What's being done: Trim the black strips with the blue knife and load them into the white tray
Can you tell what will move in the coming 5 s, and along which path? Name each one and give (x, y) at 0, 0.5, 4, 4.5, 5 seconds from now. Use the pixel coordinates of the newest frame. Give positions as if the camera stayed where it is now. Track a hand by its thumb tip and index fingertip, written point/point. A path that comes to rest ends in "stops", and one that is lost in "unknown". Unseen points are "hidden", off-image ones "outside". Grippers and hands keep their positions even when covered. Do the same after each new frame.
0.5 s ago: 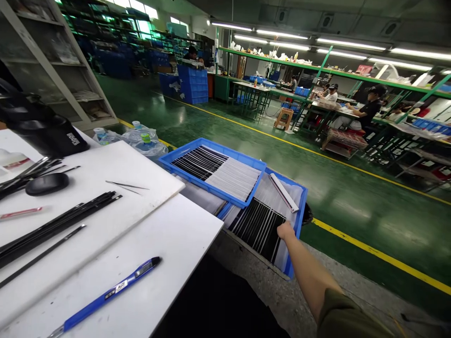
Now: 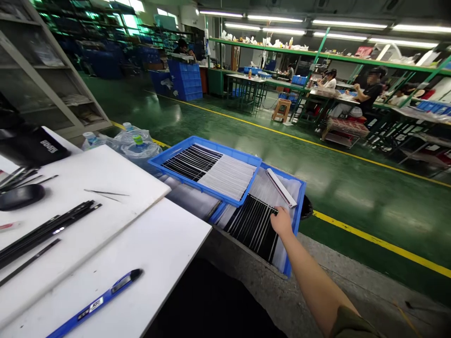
blue utility knife: (97, 303) (97, 303) hidden hidden (180, 230)
right hand: (269, 209)/(273, 205) (183, 255)/(167, 259) unknown

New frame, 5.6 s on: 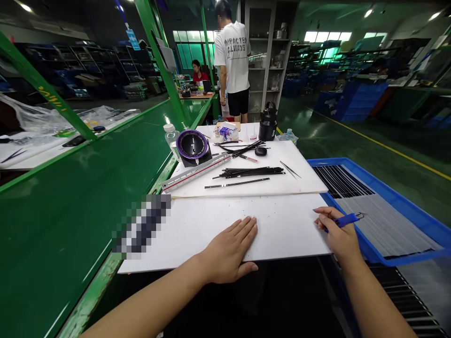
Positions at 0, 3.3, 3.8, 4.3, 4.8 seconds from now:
blue utility knife: (345, 221) hidden (331, 211) (320, 203) (317, 207)

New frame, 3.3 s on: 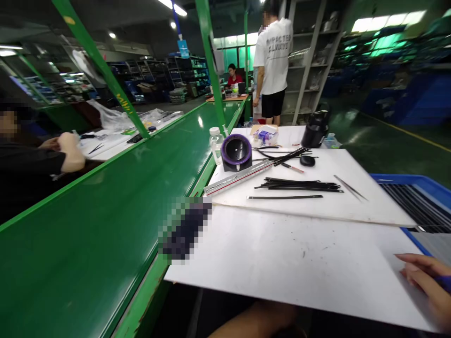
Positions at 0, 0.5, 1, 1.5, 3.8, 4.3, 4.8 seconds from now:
blue utility knife: hidden (445, 262) (423, 247) (417, 251) hidden hidden hidden
thin black strip: (285, 197) (285, 197) (285, 197) (286, 195) (236, 314) (240, 336) outside

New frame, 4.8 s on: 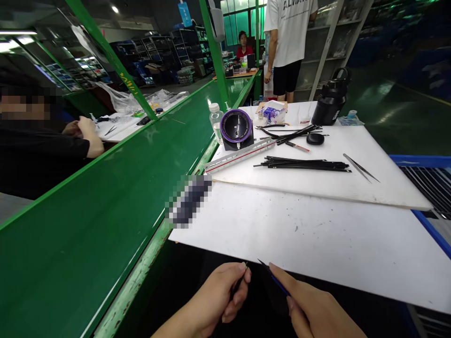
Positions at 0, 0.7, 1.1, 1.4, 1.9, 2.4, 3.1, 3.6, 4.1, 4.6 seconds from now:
thin black strip: (232, 293) (230, 303) (229, 300) (228, 302) (232, 305) (233, 302) (234, 308) (236, 308) (236, 311) (233, 318)
left hand: (245, 262)/(249, 279) (251, 258)/(250, 274) stops

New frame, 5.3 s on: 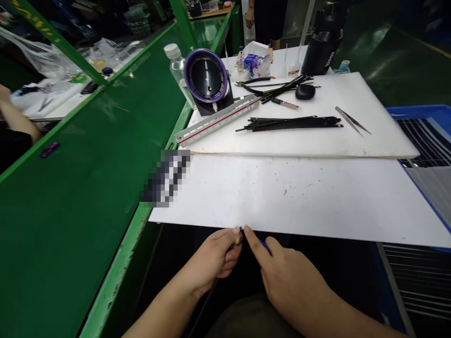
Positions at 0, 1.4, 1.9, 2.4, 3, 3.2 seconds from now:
thin black strip: (214, 284) (218, 265) (226, 258) (217, 277) (216, 280) (216, 283)
left hand: (241, 228)/(238, 244) (234, 235)/(242, 249) (239, 232)/(242, 246) (241, 229)/(241, 244) stops
right hand: (272, 263)/(246, 229) (283, 267)/(264, 232) (282, 261)/(259, 231) (271, 259)/(247, 229) stops

